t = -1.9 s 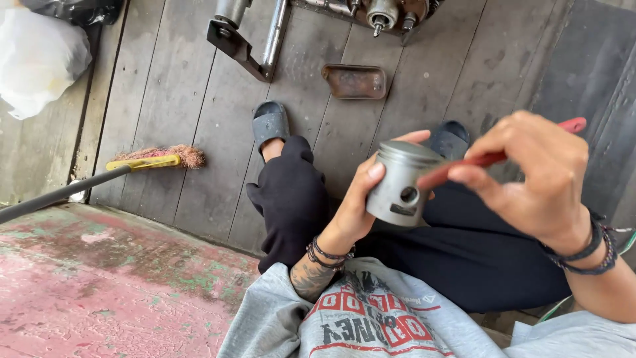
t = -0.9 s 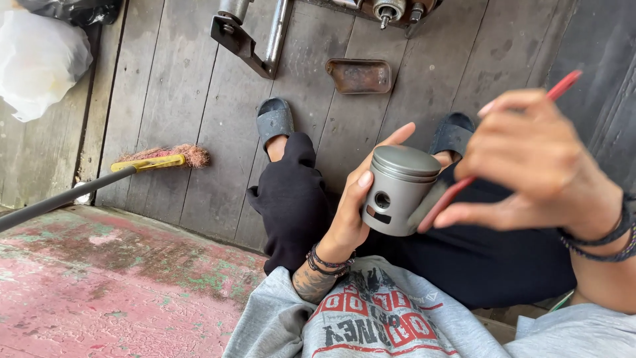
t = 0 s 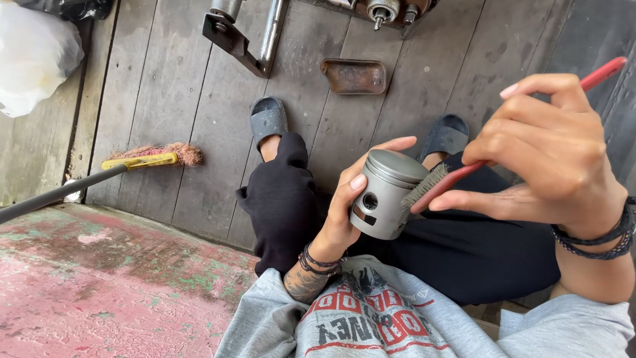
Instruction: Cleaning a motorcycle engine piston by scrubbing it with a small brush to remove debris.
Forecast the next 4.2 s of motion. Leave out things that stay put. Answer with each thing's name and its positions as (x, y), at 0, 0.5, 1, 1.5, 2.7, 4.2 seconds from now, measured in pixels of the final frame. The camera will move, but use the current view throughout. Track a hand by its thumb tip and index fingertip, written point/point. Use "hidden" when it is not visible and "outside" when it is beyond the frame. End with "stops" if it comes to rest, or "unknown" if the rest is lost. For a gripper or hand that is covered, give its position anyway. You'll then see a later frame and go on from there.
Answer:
small red-handled wire brush: (507, 142) (469, 162) (461, 162) (490, 153) (476, 165) (473, 154)
left hand: (363, 181)/(408, 141) (363, 208)/(398, 143) (368, 200)/(396, 131) (361, 195)/(415, 152) (366, 186)/(390, 130) (352, 184)/(392, 129)
right hand: (428, 187)/(476, 168) (412, 220)/(436, 173) (422, 204)/(436, 177) (428, 192)/(456, 170) (423, 196)/(450, 175) (420, 197)/(442, 176)

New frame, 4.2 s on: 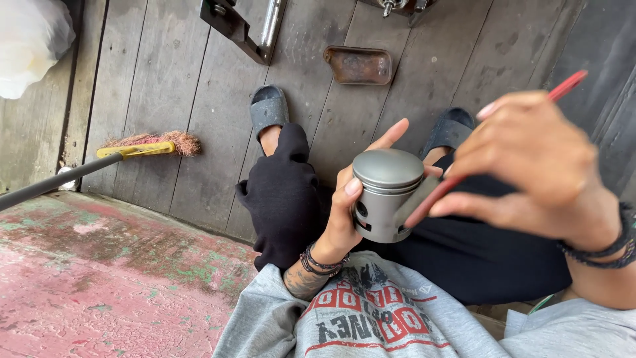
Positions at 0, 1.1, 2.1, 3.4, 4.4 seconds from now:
silver metal piston: (387, 194) (399, 194) (392, 181) (385, 204) (385, 198)
small red-handled wire brush: (487, 156) (512, 147) (471, 190) (487, 171) (495, 151)
left hand: (359, 183)/(401, 126) (376, 186)/(417, 134) (368, 175)/(400, 118) (364, 222)/(402, 143) (370, 216)/(399, 134)
right hand: (429, 198)/(453, 177) (446, 190)/(475, 168) (420, 224)/(445, 206) (443, 209)/(470, 182) (449, 190)/(476, 161)

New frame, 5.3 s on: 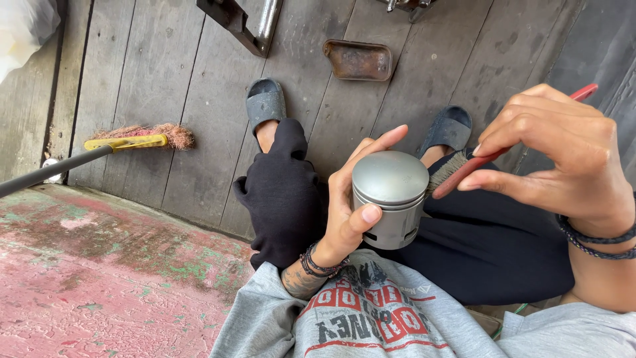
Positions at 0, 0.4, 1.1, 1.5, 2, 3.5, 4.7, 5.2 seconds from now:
silver metal piston: (391, 199) (393, 197) (422, 234) (455, 242) (435, 251) (423, 241) (431, 224) (435, 224)
small red-handled wire brush: (509, 145) (496, 164) (456, 195) (497, 203) (478, 214) (467, 205) (474, 191) (480, 190)
left hand: (380, 215)/(400, 131) (388, 214)/(403, 133) (428, 240)/(406, 157) (387, 245)/(395, 238) (353, 274)/(350, 269) (267, 294)/(267, 283) (390, 293)/(398, 286) (398, 296)/(402, 292)
right hand: (461, 181)/(486, 158) (449, 200)/(471, 174) (441, 262)/(406, 196) (472, 267)/(461, 206) (441, 279)/(440, 217) (428, 266)/(427, 209) (434, 245)/(434, 194) (436, 245)/(440, 194)

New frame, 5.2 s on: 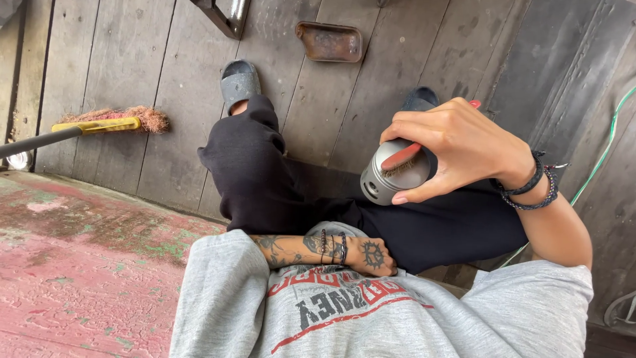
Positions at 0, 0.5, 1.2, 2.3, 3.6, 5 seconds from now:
silver metal piston: (394, 173) (394, 176) (409, 164) (353, 133) (341, 126) (344, 128)
small red-handled wire brush: (430, 137) (433, 141) (460, 129) (431, 72) (423, 74) (424, 105)
left hand: (378, 274)/(381, 271) (369, 274)/(381, 264) (338, 161)/(342, 156) (316, 107)/(353, 116) (319, 107)/(349, 87) (311, 99)/(356, 90)
right hand: (396, 194)/(396, 144) (396, 197)/(397, 145) (417, 189)/(416, 129) (399, 103)/(409, 81) (395, 114)/(406, 87) (397, 128)/(411, 106)

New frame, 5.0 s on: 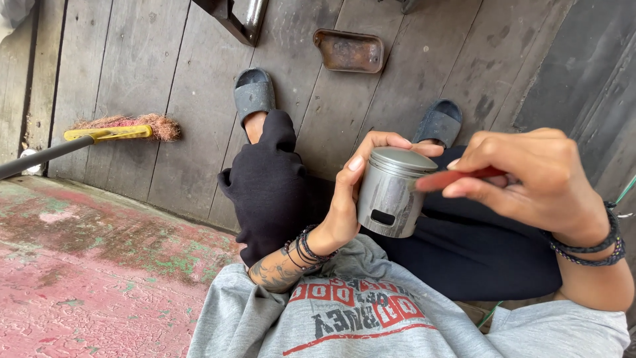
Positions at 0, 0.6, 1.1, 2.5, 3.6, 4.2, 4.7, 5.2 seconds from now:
silver metal piston: (394, 191) (391, 192) (398, 191) (392, 194) (398, 192) (428, 179) (405, 159) (398, 153)
small red-handled wire brush: (483, 172) (476, 197) (495, 188) (470, 191) (471, 191) (522, 144) (508, 185) (476, 181)
left hand: (360, 159)/(408, 149) (354, 160)/(404, 152) (372, 162)/(406, 145) (364, 165)/(400, 150) (375, 165)/(409, 150) (407, 195)/(394, 116) (387, 184)/(381, 131) (386, 178)/(388, 114)
right hand: (448, 191)/(468, 171) (436, 231)/(451, 214) (452, 222)/(467, 208) (438, 228)/(449, 202) (427, 241)/(447, 215) (488, 154)/(502, 134) (463, 196)/(476, 171) (439, 198)/(454, 194)

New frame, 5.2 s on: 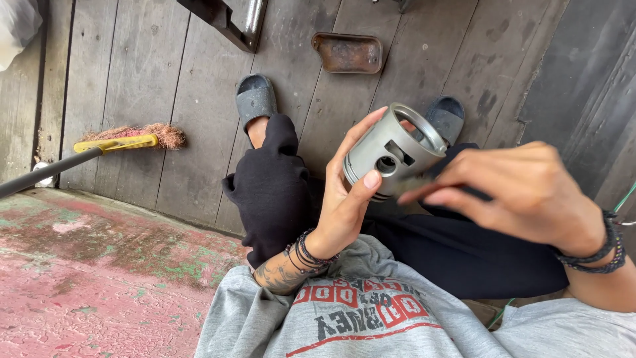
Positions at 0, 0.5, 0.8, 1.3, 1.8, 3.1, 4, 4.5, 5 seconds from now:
silver metal piston: (393, 154) (399, 144) (408, 152) (404, 166) (396, 182) (393, 176) (400, 179) stops
small red-handled wire brush: (472, 179) (486, 170) (454, 196) (468, 190) (465, 177) (467, 188) (474, 201) (506, 159) (476, 195)
left hand: (381, 179)/(382, 114) (367, 161)/(384, 114) (373, 167)/(392, 122) (387, 211)/(388, 122) (384, 231)/(392, 119) (416, 244)/(379, 115) (445, 208)/(381, 123) (434, 224)/(386, 123) (433, 224)/(390, 126)
right hand: (437, 197)/(451, 193) (456, 173)/(473, 168) (427, 214)/(431, 206) (446, 219)/(442, 212) (453, 207)/(455, 187) (454, 202)/(460, 207) (463, 216)/(465, 212) (485, 168)/(501, 177) (464, 211)/(464, 210)

